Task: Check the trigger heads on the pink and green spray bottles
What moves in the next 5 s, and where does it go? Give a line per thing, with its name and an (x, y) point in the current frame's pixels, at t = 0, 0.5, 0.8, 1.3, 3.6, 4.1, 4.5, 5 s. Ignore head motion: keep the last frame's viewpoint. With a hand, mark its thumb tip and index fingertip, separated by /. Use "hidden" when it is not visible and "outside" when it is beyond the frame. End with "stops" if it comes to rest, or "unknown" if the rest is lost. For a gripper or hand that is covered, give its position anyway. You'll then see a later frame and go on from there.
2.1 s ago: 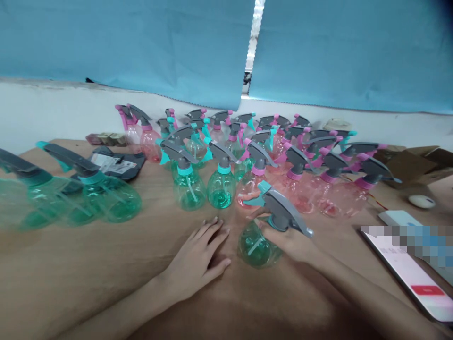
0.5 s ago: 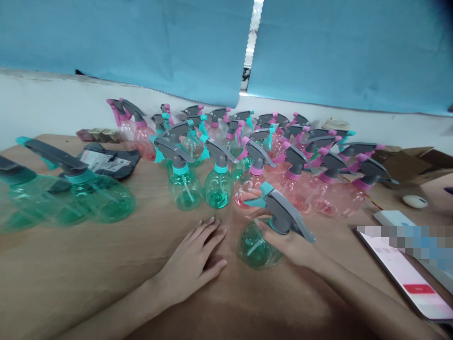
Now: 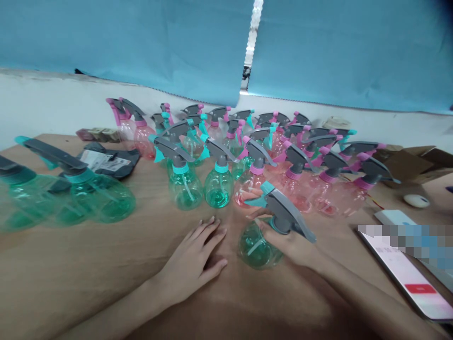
green spray bottle with grey trigger head: (265, 234) (265, 234) (265, 234) (269, 236) hidden (266, 240) (268, 246) (271, 253)
right hand: (258, 221)/(247, 197) (259, 223)/(250, 210) (259, 222)/(253, 219) (264, 226)/(255, 216) unknown

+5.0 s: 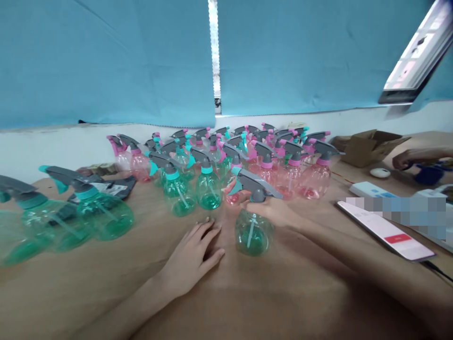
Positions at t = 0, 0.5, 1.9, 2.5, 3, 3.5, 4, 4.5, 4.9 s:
green spray bottle with grey trigger head: (253, 223) (252, 223) (252, 222) (254, 228) (244, 232) (182, 243) (144, 215) (147, 205) (145, 204)
green spray bottle with grey trigger head: (177, 188) (177, 188) (177, 188) (177, 188) (177, 188) (177, 188) (177, 188) (174, 193) (174, 202)
left hand: (222, 251)/(221, 229) (222, 251)/(221, 228) (222, 251)/(221, 228) (222, 251)/(221, 228) (226, 259)/(227, 229) (191, 255)/(175, 220) (142, 227)/(126, 211) (148, 215)/(129, 196) (148, 213)/(129, 191)
right hand: (242, 206)/(240, 206) (242, 203)/(227, 189) (238, 203)/(238, 205) (246, 211)/(247, 214) (229, 211)/(221, 199) (145, 225)/(158, 196) (141, 175)/(140, 152) (158, 174)/(169, 175) (159, 181)/(174, 181)

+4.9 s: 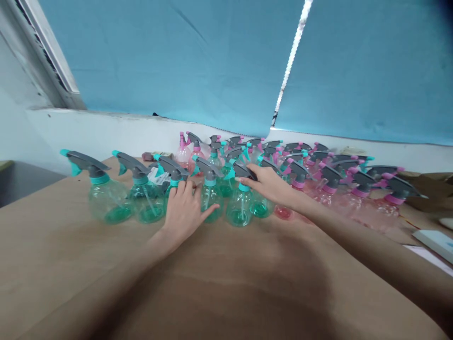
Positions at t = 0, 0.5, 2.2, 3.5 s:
green spray bottle with grey trigger head: (240, 199) (259, 220) (327, 235) (320, 237)
left hand: (219, 204)/(205, 181) (245, 238)/(231, 210) (288, 250)/(293, 230) (289, 253)/(288, 236)
right hand: (238, 179)/(252, 182) (261, 199)/(276, 204) (320, 211)/(325, 204) (316, 216)/(316, 219)

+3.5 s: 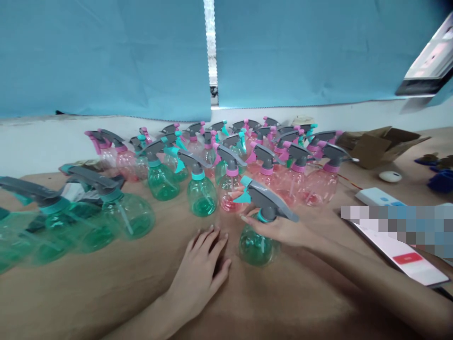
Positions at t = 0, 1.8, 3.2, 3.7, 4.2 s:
right hand: (243, 217)/(245, 219) (253, 220)/(248, 224) (253, 221)/(255, 224) (254, 221)/(256, 221) (258, 223)/(254, 222)

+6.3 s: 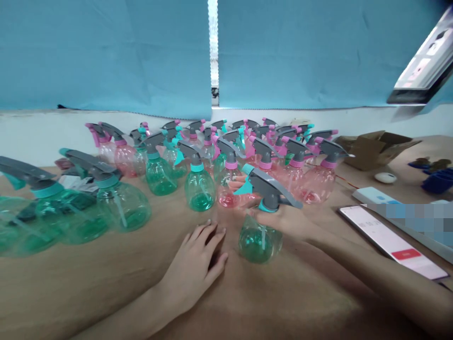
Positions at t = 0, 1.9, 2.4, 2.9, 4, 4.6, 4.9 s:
green spray bottle with grey trigger head: (261, 229) hidden (260, 231) (260, 230) (261, 240) (245, 237) (226, 235)
left hand: (224, 253)/(226, 233) (224, 252)/(226, 232) (224, 253)/(225, 232) (223, 252)/(225, 232) (223, 253)/(226, 232) (220, 261)/(228, 233) (230, 273)/(218, 222)

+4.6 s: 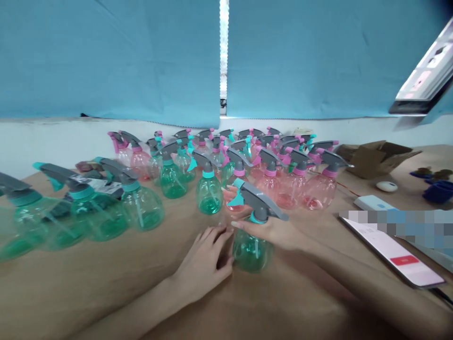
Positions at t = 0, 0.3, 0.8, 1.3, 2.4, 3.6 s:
green spray bottle with grey trigger head: (253, 237) (235, 236) (181, 231) (171, 208) (174, 198) (174, 198)
green spray bottle with grey trigger head: (209, 187) (209, 187) (209, 187) (209, 187) (209, 187) (226, 235)
left hand: (229, 260)/(236, 234) (239, 270)/(228, 224) (184, 259)/(175, 229) (162, 250)/(160, 223) (165, 252)/(163, 225) (224, 270)/(210, 228)

